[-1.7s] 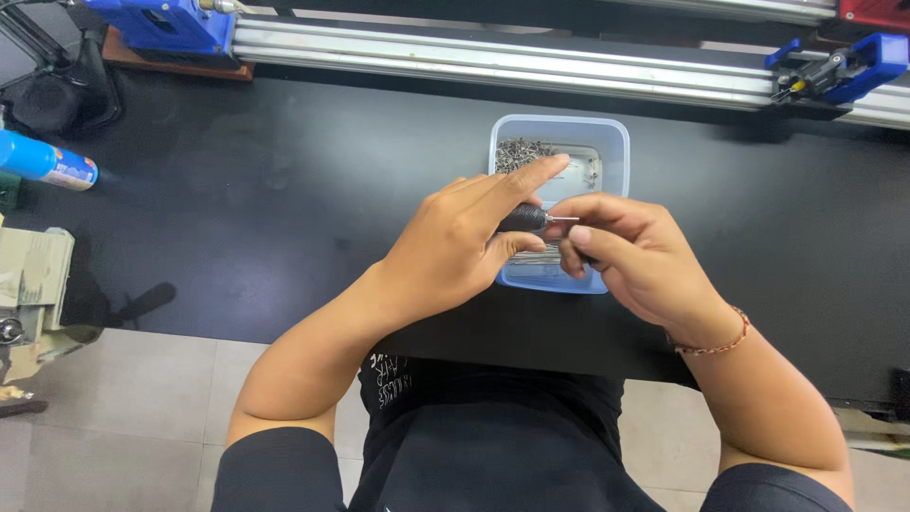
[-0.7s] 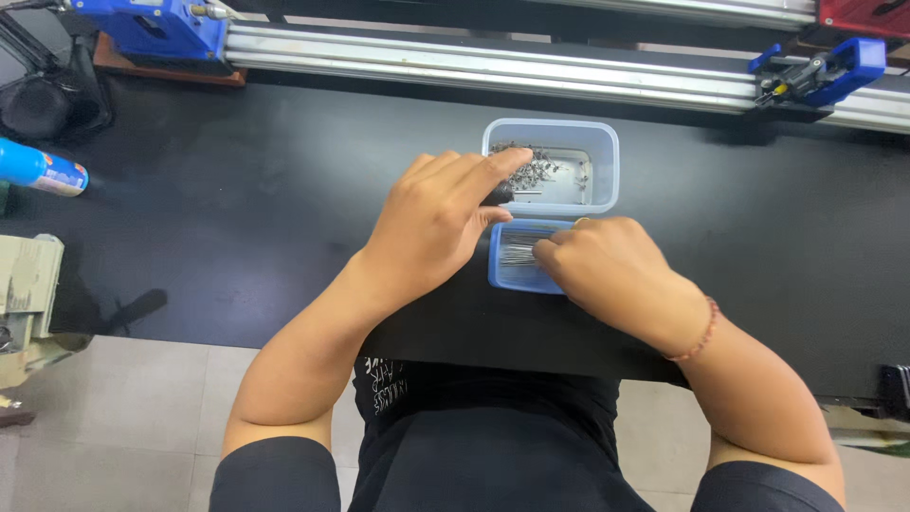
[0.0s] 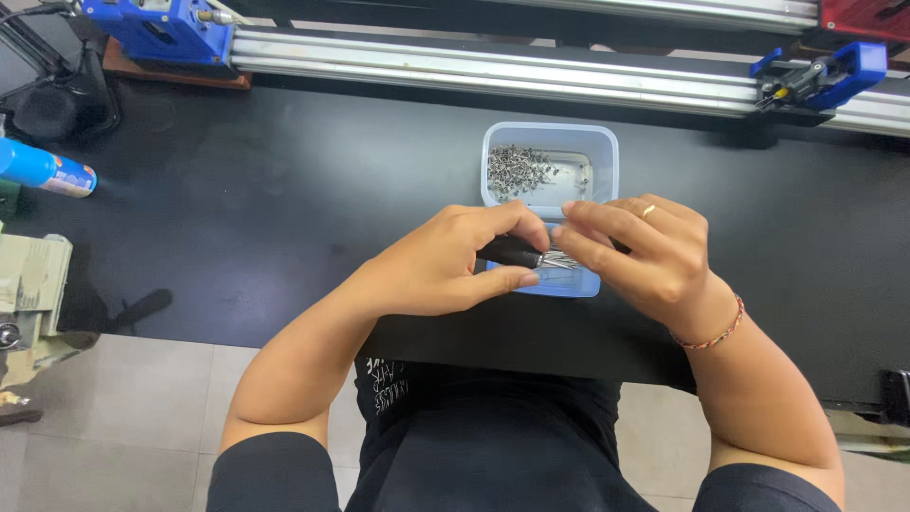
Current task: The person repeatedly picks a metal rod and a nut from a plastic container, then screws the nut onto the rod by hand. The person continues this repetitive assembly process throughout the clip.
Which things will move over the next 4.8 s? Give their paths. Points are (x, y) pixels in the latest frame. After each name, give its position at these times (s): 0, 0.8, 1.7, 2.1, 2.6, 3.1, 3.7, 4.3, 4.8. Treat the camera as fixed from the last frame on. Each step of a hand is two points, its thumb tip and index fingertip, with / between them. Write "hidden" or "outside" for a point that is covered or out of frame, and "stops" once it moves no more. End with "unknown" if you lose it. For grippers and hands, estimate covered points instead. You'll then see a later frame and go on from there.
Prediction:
black-handled tool with metal pin: (512, 253) (515, 215) (514, 213) (518, 218) (503, 212) (508, 213) (505, 215) (533, 226) (484, 160)
black oval-handled winding tool: hidden (575, 215) (551, 213) (564, 220) (562, 220) (567, 223) (570, 230) (574, 229) (616, 222)
thin metal rod: hidden (528, 191) (527, 212) (541, 238) (541, 237) (543, 227) (544, 228) (545, 228) hidden
left hand: (537, 277)/(544, 250) (516, 224)/(532, 198) (518, 218)/(531, 195) (526, 231)/(541, 197) (529, 216)/(548, 198) (501, 216)/(550, 205) (506, 218)/(549, 209) (536, 220)/(559, 183) (480, 164)/(499, 127)
right hand: (581, 221)/(555, 236) (580, 227)/(582, 191) (559, 229)/(555, 198) (576, 245)/(558, 201) (577, 219)/(567, 176) (592, 214)/(576, 193) (562, 265)/(575, 213) (559, 248)/(576, 212) (585, 220)/(594, 211)

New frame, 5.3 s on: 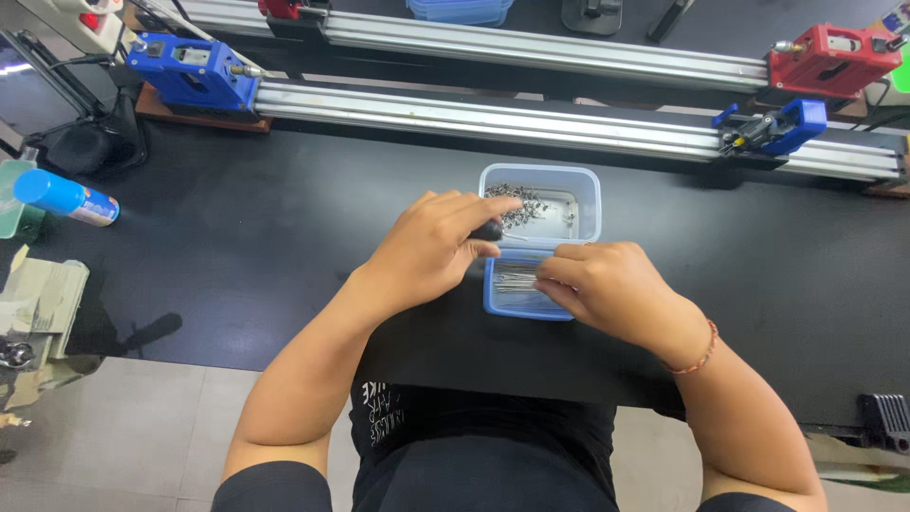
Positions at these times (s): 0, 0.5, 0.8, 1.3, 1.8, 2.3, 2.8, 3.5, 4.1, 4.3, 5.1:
black-handled tool with metal pin: (488, 229) (497, 274) (498, 276) (505, 270) (504, 236) (503, 239) (508, 244) (518, 247) (514, 248) (499, 244) (521, 256)
black oval-handled winding tool: hidden hidden hidden hidden (584, 256) (557, 241) (542, 245) (552, 252) (553, 253) (558, 257) (558, 260)
thin metal rod: hidden (535, 276) (536, 274) (538, 261) (515, 204) (513, 210) (524, 245) (527, 248) (530, 251) (532, 265) (533, 258)
left hand: (501, 251)/(518, 205) (518, 286)/(528, 266) (524, 301)/(527, 271) (526, 287)/(531, 266) (508, 245)/(521, 219) (507, 242)/(516, 221) (518, 254)/(527, 225) (519, 248)/(532, 225) (514, 242)/(538, 201) (518, 251)/(546, 231) (518, 247)/(542, 212)
right hand: (544, 279)/(556, 286) (549, 277)/(546, 283) (561, 267)/(542, 277) (554, 255)/(545, 273) (569, 273)/(560, 257) (559, 250)/(563, 226) (560, 256)/(542, 260) (548, 273)/(556, 235) (554, 251)/(551, 259) (573, 223)/(560, 305) (541, 276)/(557, 245)

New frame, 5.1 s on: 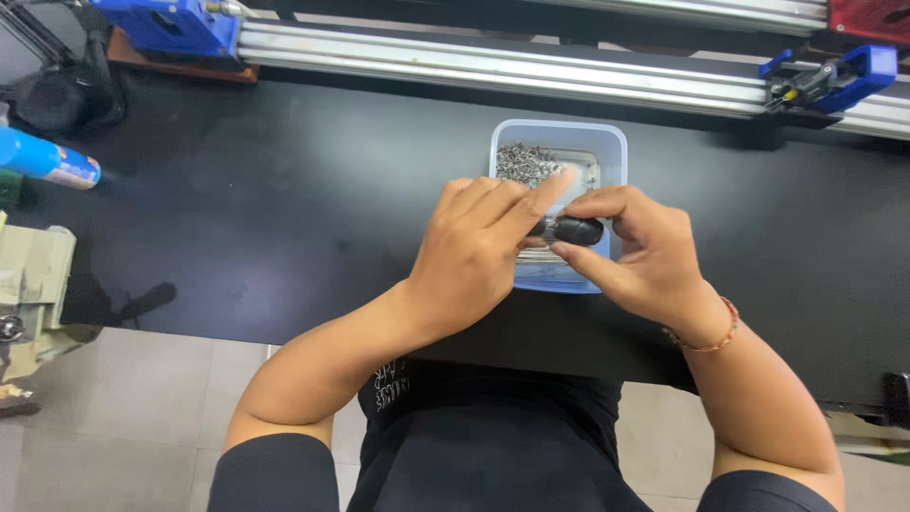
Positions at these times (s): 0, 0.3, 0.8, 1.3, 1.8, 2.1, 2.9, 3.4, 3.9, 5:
black-handled tool with metal pin: (537, 228) (513, 197) (495, 173) (519, 261) (531, 225) (526, 210) (524, 217) (571, 184) (562, 185) (560, 198)
black oval-handled winding tool: (577, 230) (592, 213) (607, 217) (622, 221) (637, 225) (584, 217) (572, 217) (605, 188) (595, 188) (600, 201)
thin metal rod: hidden hidden hidden (561, 247) (545, 196) (536, 167) (545, 219) (576, 182) hidden (572, 200)
left hand: (534, 216)/(565, 177) (517, 211)/(556, 150) (494, 182)/(518, 139) (547, 286)/(554, 259) (538, 235)/(555, 211) (527, 212)/(542, 186) (536, 229)/(543, 194) (559, 175)/(588, 149) (554, 179)/(581, 163) (566, 193)/(591, 135)
right hand: (557, 249)/(577, 214) (576, 221)/(584, 207) (552, 250)/(578, 261) (579, 260)/(559, 255) (593, 220)/(606, 196) (593, 225)/(598, 180) (578, 238)/(561, 199) (592, 215)/(614, 174) (593, 211)/(604, 174) (581, 222)/(601, 186)

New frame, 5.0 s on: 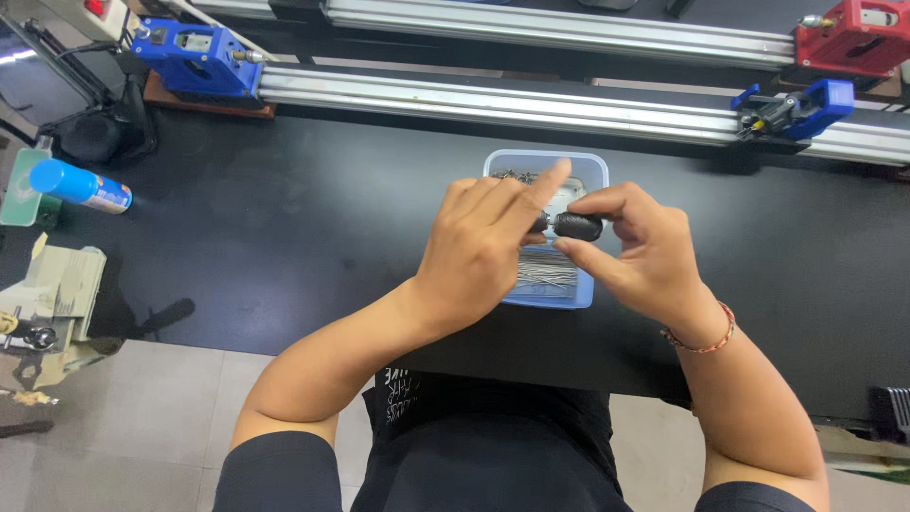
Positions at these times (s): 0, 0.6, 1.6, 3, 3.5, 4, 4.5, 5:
black-handled tool with metal pin: (537, 223) (468, 212) (494, 289) (535, 243) (539, 252) (555, 247) (544, 247) (541, 245)
black oval-handled winding tool: (577, 226) hidden hidden (604, 260) (575, 254) (588, 252) (581, 251) (579, 252)
thin metal rod: hidden hidden (544, 269) (549, 205) (549, 228) (561, 252) (553, 253) (550, 249)
left hand: (544, 219)/(561, 170) (475, 233)/(489, 188) (516, 303)/(527, 281) (538, 251)/(554, 223) (542, 258)/(555, 230) (552, 243)/(580, 214) (541, 243)/(573, 200) (544, 247)/(572, 197)
right hand: (561, 245)/(578, 213) (544, 255)/(549, 254) (567, 272)/(564, 270) (607, 276)/(609, 225) (589, 269)/(584, 246) (605, 210)/(597, 302) (600, 206)/(589, 296) (591, 213)/(587, 297)

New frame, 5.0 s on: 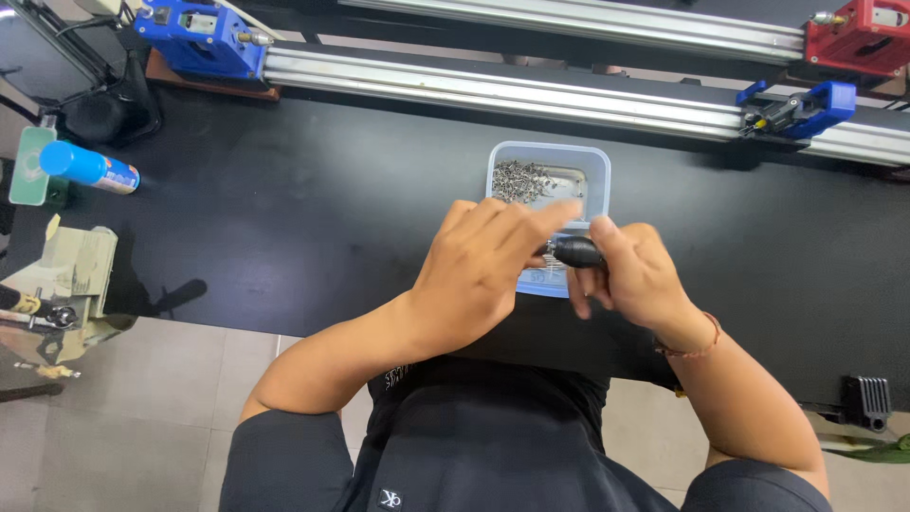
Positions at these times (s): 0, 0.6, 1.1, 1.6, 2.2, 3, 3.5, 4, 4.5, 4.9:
black-handled tool with metal pin: (542, 249) (523, 238) (524, 231) (488, 223) (488, 256) (516, 289) (528, 248) (528, 249) (534, 258) (524, 246)
black oval-handled winding tool: (577, 252) (580, 253) (576, 240) hidden hidden hidden (601, 275) (583, 253) stops
thin metal rod: hidden hidden hidden hidden hidden (570, 252) (540, 213) (538, 218) (551, 300) (548, 292)
left hand: (545, 250)/(573, 207) (546, 252)/(576, 229) (539, 253)/(558, 160) (503, 249)/(513, 185) (506, 278)/(521, 219) (531, 309)/(542, 286) (527, 255)/(540, 232) (528, 256)/(540, 233) (537, 269)/(553, 243) (538, 250)/(570, 234)
right hand: (591, 216)/(583, 294) (603, 222)/(580, 305) (562, 255)/(576, 226) (551, 265)/(549, 268) (553, 261)/(552, 268) (566, 263)/(553, 275) (585, 286)/(584, 280) (580, 267)/(592, 246) (580, 286)/(566, 249) (595, 222)/(595, 313)

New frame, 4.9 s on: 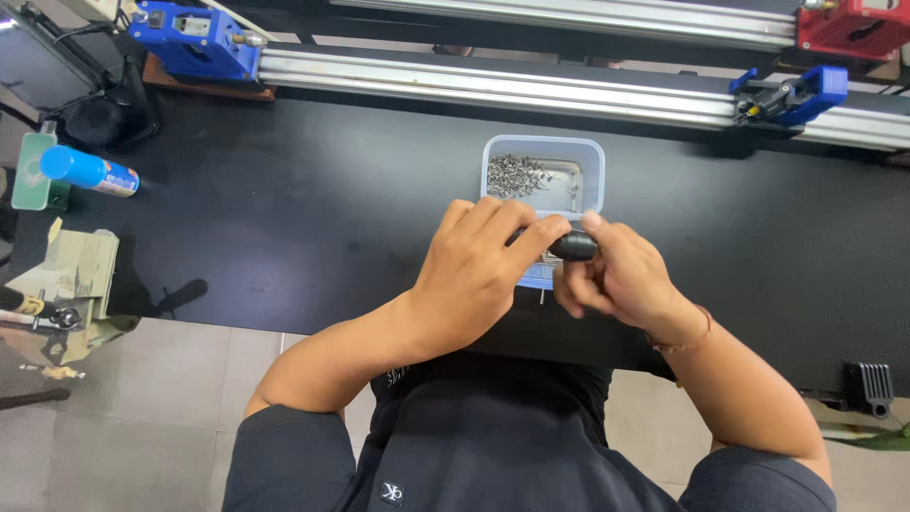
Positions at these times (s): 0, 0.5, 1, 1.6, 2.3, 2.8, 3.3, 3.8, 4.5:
black-handled tool with metal pin: (518, 236) (513, 235) (509, 235) (510, 234) (510, 237) (523, 246) (500, 213) (480, 244) (513, 275)
black oval-handled winding tool: (573, 246) (572, 249) (569, 250) (567, 250) (616, 238) hidden hidden hidden hidden
thin metal rod: (543, 282) (543, 267) (538, 256) (538, 255) (535, 238) (541, 246) hidden hidden hidden
left hand: (532, 239)/(563, 222) (536, 247)/(564, 223) (528, 244)/(556, 225) (529, 245)/(556, 226) (533, 262)/(547, 171) (534, 265)/(553, 200) (510, 227)/(527, 164) (496, 266)/(514, 209) (532, 300)/(540, 274)
right hand: (588, 211)/(591, 301) (589, 206)/(576, 289) (587, 214)/(575, 289) (587, 216)/(566, 288) (592, 246)/(623, 225) (560, 253)/(553, 239) (549, 256)/(543, 259) (549, 250)/(551, 255) (563, 260)/(550, 270)

